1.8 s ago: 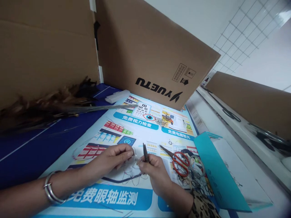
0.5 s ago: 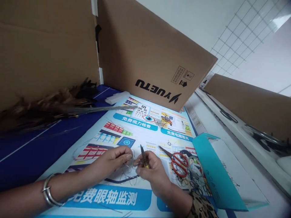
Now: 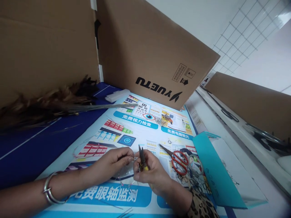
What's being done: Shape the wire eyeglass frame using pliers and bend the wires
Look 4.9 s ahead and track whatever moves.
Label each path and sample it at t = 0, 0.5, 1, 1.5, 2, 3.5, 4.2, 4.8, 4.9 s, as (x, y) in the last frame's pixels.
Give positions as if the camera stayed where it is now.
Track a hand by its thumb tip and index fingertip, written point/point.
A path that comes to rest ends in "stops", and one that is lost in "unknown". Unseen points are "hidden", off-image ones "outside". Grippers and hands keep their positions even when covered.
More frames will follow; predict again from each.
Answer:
yellow-handled pliers: (143, 163) (147, 162) (147, 162) (152, 157) (150, 156) (144, 152) stops
left hand: (133, 156)/(130, 163) (134, 158)/(132, 164) (134, 156)/(128, 164) (135, 151)/(128, 159) (134, 148)/(127, 157) (134, 153)/(130, 161) (135, 155)/(132, 162) stops
right hand: (134, 180)/(137, 157) (137, 175)/(141, 157) (141, 165)/(141, 160) (149, 153)/(147, 153) (147, 158)/(147, 153) (139, 163)/(137, 166) (141, 166)/(137, 159) (145, 161)/(142, 162) (145, 160)/(142, 161)

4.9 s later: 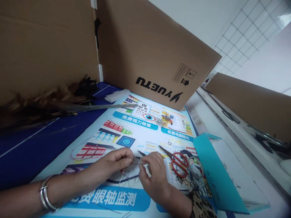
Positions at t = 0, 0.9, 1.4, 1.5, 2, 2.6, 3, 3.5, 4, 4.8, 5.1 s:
left hand: (133, 158)/(130, 165) (131, 150)/(129, 159) (133, 152)/(131, 160) (133, 154)/(131, 161) (133, 159)/(131, 160) (132, 159)/(131, 162) (132, 160)/(135, 161) (132, 159)/(135, 157) (132, 155)/(134, 155) (134, 156)/(131, 157) (134, 156)/(131, 157)
right hand: (144, 163)/(141, 164) (141, 165)/(140, 159) (139, 166)/(137, 160) (139, 166)/(137, 161) (139, 165)/(137, 164) (139, 165)/(136, 165) (140, 164)/(137, 166) (142, 162)/(138, 167) (138, 167)/(138, 153) (137, 166)/(133, 166) (138, 166)/(135, 168)

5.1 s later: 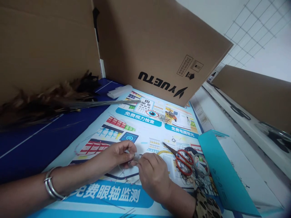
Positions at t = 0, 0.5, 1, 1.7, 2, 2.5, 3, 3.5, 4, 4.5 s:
thin silver wire frame: (130, 170) (133, 173) (133, 174) (131, 169) (132, 170) (133, 170) (132, 172) (132, 172) (133, 168) (133, 169)
left hand: (137, 154)/(134, 154) (134, 162)/(133, 166) (135, 159)/(132, 165) (133, 153)/(131, 158) (133, 155)/(133, 158) (133, 155)/(132, 159) (133, 157)/(131, 162) (135, 156)/(131, 162) (132, 150)/(128, 155) (132, 150)/(129, 155)
right hand: (141, 163)/(138, 165) (141, 161)/(139, 165) (141, 161)/(141, 163) (144, 156)/(142, 161) (145, 155)/(144, 163) (147, 153)/(144, 160) (144, 156)/(142, 160) (144, 155)/(143, 160) (144, 155)/(143, 162) (146, 154)/(143, 165)

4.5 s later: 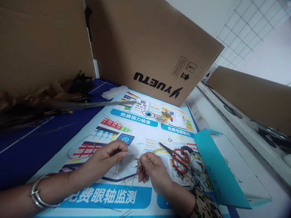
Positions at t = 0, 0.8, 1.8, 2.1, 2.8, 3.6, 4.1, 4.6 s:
thin silver wire frame: (129, 170) (129, 174) (126, 178) (125, 179) (125, 176) (126, 161) (124, 154) (123, 155)
yellow-handled pliers: (156, 151) (156, 151) (156, 151) (156, 151) (156, 151) (156, 151) (145, 153) (147, 147)
left hand: (128, 151)/(124, 156) (127, 158)/(126, 163) (129, 160)/(125, 168) (129, 163)/(125, 171) (129, 156)/(127, 163) (128, 145)/(125, 153) (124, 139)/(123, 147) (124, 141)/(123, 148)
right hand: (142, 154)/(139, 165) (141, 155)/(136, 172) (137, 160)/(132, 174) (135, 162)/(132, 176) (137, 160)/(132, 174) (157, 173)/(150, 154) (153, 164)/(149, 154) (152, 156)/(151, 152)

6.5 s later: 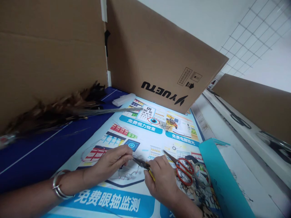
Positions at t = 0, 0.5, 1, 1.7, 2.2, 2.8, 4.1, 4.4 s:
thin silver wire frame: (128, 170) (128, 172) (128, 172) (128, 177) stops
right hand: (147, 170)/(147, 168) (147, 172)/(148, 171) (147, 173)/(148, 171) (146, 175)/(147, 174) (146, 175)/(147, 176) (146, 175)/(147, 174) (146, 175)/(147, 177) (146, 175)/(147, 177)

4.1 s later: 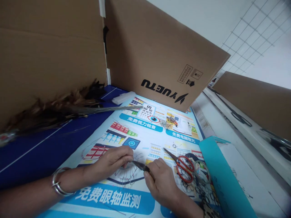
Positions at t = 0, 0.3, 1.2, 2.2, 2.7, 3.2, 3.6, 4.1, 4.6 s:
yellow-handled pliers: (146, 168) (146, 168) (147, 169) (145, 162) (148, 161) (149, 161) (148, 161) (147, 162) (146, 164)
left hand: (132, 155)/(127, 164) (132, 156)/(127, 164) (131, 156)/(127, 165) (133, 151)/(132, 157) (132, 152)/(132, 157) (133, 151)/(131, 159) (133, 154)/(132, 161) (134, 154)/(131, 165) (133, 152)/(130, 162)
right hand: (147, 172)/(148, 174) (147, 172)/(147, 174) (147, 172)/(148, 175) (137, 170)/(139, 164) (141, 169)/(143, 167) stops

